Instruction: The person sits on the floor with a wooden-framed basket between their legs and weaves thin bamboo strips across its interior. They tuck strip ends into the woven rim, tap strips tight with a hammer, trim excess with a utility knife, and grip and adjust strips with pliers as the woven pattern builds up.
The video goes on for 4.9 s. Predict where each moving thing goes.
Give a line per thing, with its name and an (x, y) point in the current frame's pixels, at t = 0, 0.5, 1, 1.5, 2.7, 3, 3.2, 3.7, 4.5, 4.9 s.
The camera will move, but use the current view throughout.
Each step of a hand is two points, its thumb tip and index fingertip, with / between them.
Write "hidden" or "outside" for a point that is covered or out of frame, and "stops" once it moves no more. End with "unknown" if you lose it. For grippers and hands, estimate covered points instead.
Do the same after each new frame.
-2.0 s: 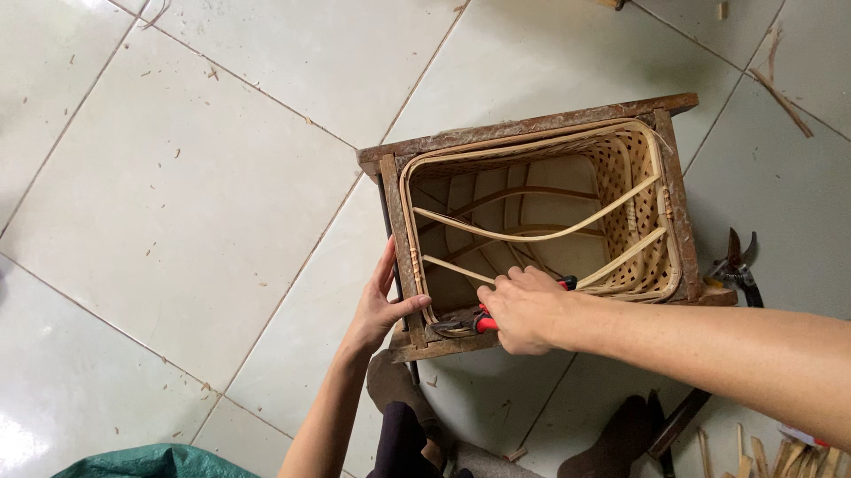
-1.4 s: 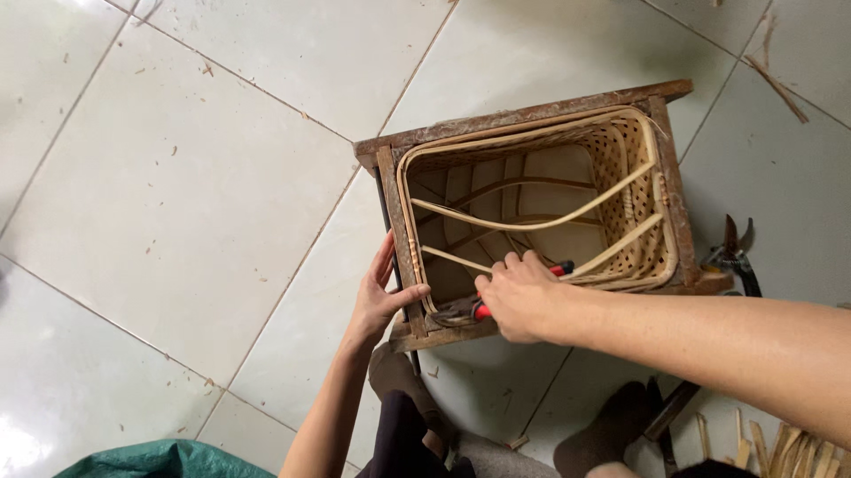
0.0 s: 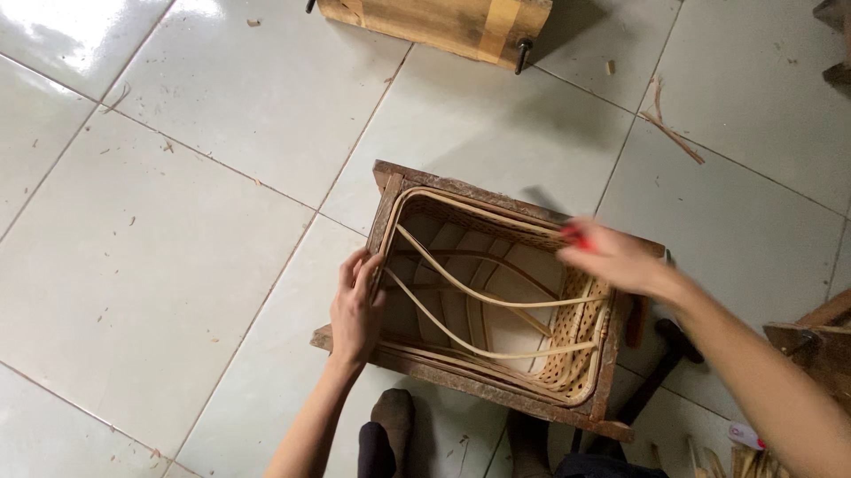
wooden-framed woven basket: (492, 297) (495, 299) (497, 300) (499, 300) (500, 300) (498, 300) (498, 299) (492, 294) (452, 303) (463, 316)
red-handled pliers: (576, 236) (448, 237) (450, 231) (450, 232) (444, 226) (446, 227) (475, 231) (504, 348) outside outside
left hand: (380, 289)/(377, 254) (378, 290)/(379, 260) (377, 291)/(381, 261) (378, 287)/(383, 261) (379, 292)/(383, 262) (378, 292)/(383, 262) (378, 299)/(377, 264) (411, 379)/(423, 346) (434, 404)/(440, 362) (459, 422)/(464, 380)
right hand: (564, 258)/(564, 237) (455, 256)/(455, 243) (452, 248)/(469, 247) (458, 245)/(468, 247) (462, 238)/(473, 242) (460, 240)/(475, 244) (481, 253)/(491, 255) (528, 369)/(506, 324) (606, 471)/(610, 462) outside/(643, 473)

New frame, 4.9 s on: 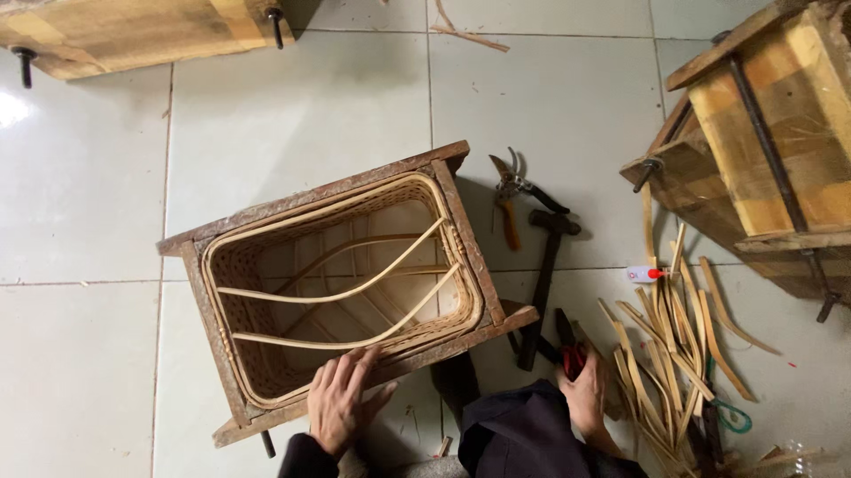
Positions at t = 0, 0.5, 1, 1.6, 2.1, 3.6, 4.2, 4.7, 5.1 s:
red-handled pliers: (572, 355) (574, 352) (576, 350) (589, 339) (468, 193) (563, 328) (564, 336) stops
left hand: (388, 383)/(371, 344) (366, 319)/(350, 278) (362, 285)/(367, 270) (343, 214)/(377, 184) (344, 221)/(376, 190) (416, 376)/(408, 336) (404, 388)/(403, 351) (418, 381)/(410, 341) (419, 382)/(412, 343)
right hand: (554, 360)/(586, 332) (561, 363)/(590, 330) (561, 364)/(591, 330) (588, 330)/(572, 317) (491, 207)/(463, 173) (558, 342)/(572, 316) (575, 322)/(571, 310) (434, 352)/(427, 344) (434, 347)/(426, 345)

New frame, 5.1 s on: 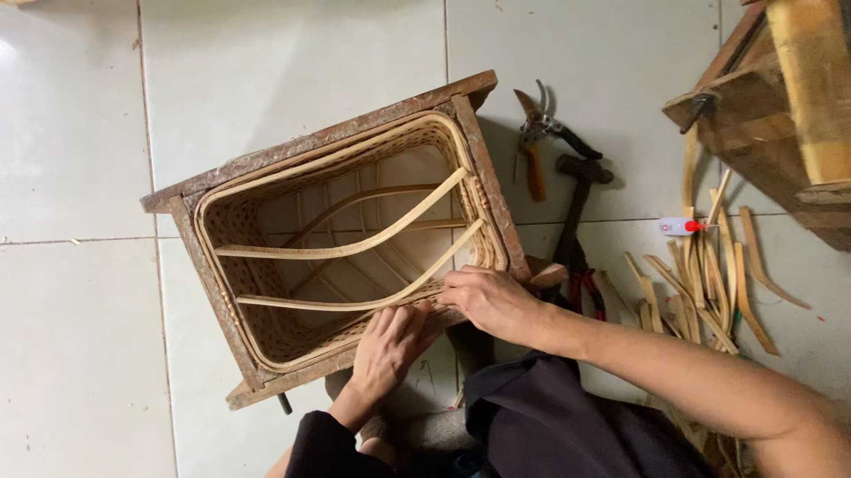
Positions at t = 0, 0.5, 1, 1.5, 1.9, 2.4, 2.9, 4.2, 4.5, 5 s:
thin bamboo strip: hidden (648, 295) (645, 194) (445, 235) (446, 228) (450, 226) (452, 227) (439, 207) (436, 225) (429, 199)
left hand: (431, 339)/(423, 300) (412, 352)/(410, 315) (416, 352)/(415, 311) (433, 341)/(425, 301) (389, 281)/(405, 269) (358, 154)/(362, 142) (350, 141)/(346, 125) (332, 155)/(345, 163) (322, 156)/(333, 160) (338, 340)/(335, 315)
right hand: (447, 305)/(438, 303) (649, 281)/(659, 273) (620, 195)/(627, 177) (418, 123)/(411, 131) (397, 132)/(396, 146) (395, 136)/(400, 143) (399, 143)/(403, 154) (381, 129)/(377, 147) (384, 131)/(380, 143) (666, 264)/(667, 262)

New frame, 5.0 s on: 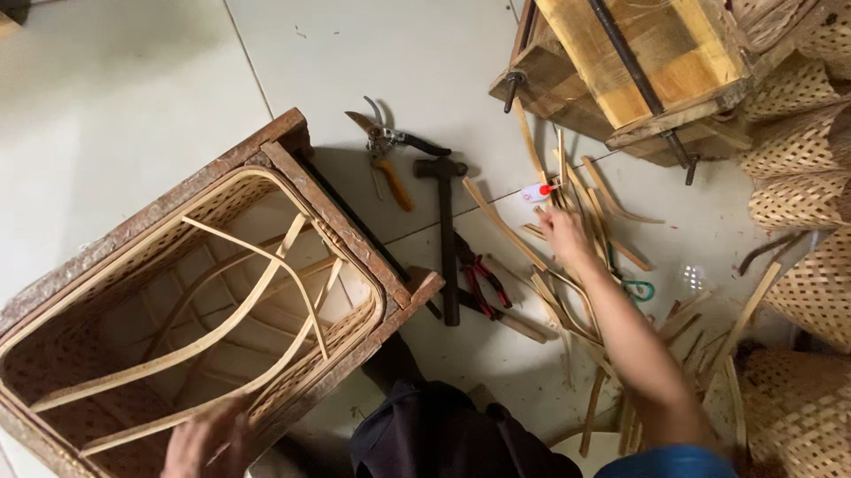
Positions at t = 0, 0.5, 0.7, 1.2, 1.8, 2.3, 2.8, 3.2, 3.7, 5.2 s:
thin bamboo strip: (543, 216) (467, 186) (425, 203) (234, 280) (277, 269) (284, 272) (266, 314) (246, 305) stops
left hand: (247, 414)/(235, 390) (296, 411)/(268, 388) (300, 398)/(271, 372) (309, 389)/(286, 365) (142, 239)/(123, 213) (138, 230)/(134, 217) (133, 258)/(129, 228) (56, 310)/(53, 300) unknown
right hand: (537, 219)/(538, 217) (460, 183)/(462, 163) (470, 149)/(472, 137) (172, 182)/(166, 198) (212, 208)/(221, 213) (226, 222)/(219, 217) (188, 262)/(178, 239) (526, 218)/(528, 206) (538, 273)/(545, 273) (122, 203)/(93, 195)

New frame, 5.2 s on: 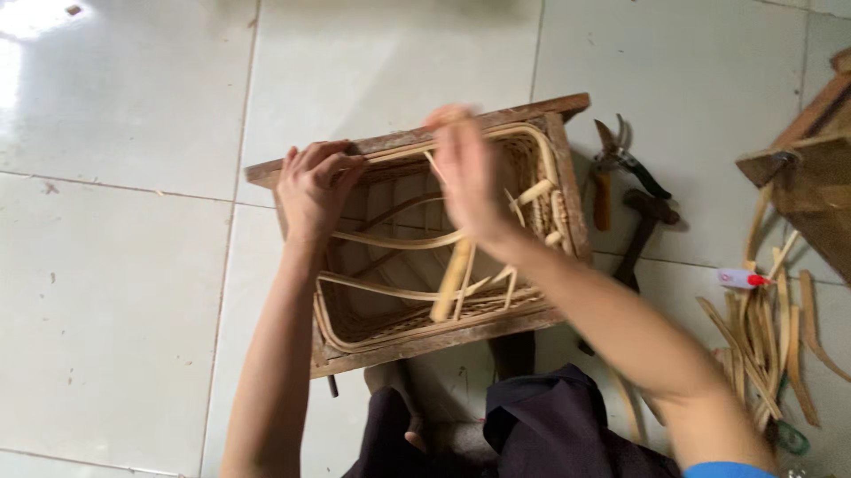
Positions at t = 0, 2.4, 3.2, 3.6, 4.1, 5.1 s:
thin bamboo strip: (461, 252) (431, 266) stops
thin bamboo strip: hidden (711, 332) (398, 252) (406, 251) (412, 247) (395, 293)
left hand: (361, 166)/(356, 161) (344, 259)/(338, 223) (339, 171)/(344, 160) (342, 165)/(342, 156) (342, 162)/(343, 156) (359, 194)/(377, 155)
right hand: (447, 136)/(435, 121) (712, 341)/(716, 341) (374, 171)/(370, 175) (370, 174)/(374, 182) (376, 186)/(384, 185) (435, 249)/(424, 230)

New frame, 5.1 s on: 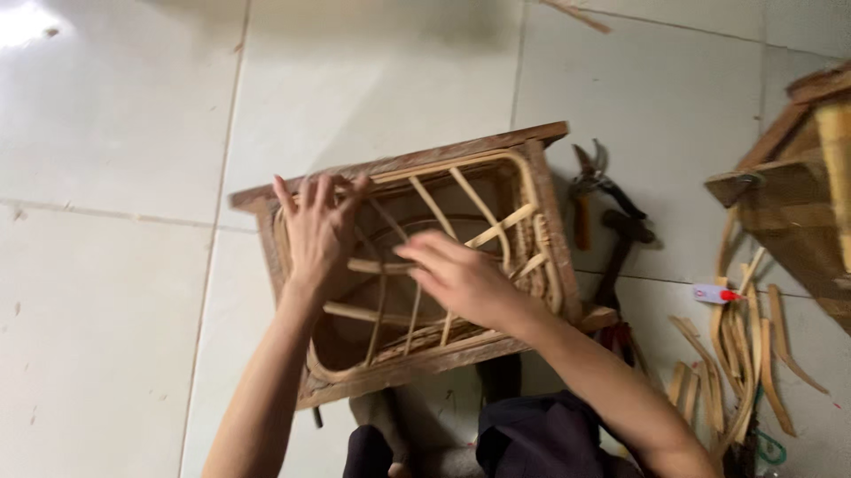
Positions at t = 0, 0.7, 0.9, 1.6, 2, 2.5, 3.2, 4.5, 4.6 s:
dark-bladed knife with wooden handle: (609, 402) (609, 402) (609, 402) (595, 401) (600, 406) (661, 376) (586, 175) (613, 326) (613, 324)
left hand: (342, 218)/(360, 180) (492, 169)/(525, 153) (491, 176)/(502, 173) (488, 165)/(487, 166) (486, 165)/(484, 165) (496, 164)/(499, 159) (508, 155)/(503, 162) (433, 382)/(464, 365) (415, 381)/(437, 366)
right hand: (419, 273)/(408, 254) (611, 247)/(605, 236) (623, 293)/(620, 282) (590, 415)/(602, 399) (600, 424)/(607, 408) (657, 383)/(648, 373) (548, 182)/(528, 161) (612, 332)/(615, 319) (611, 331)/(615, 318)

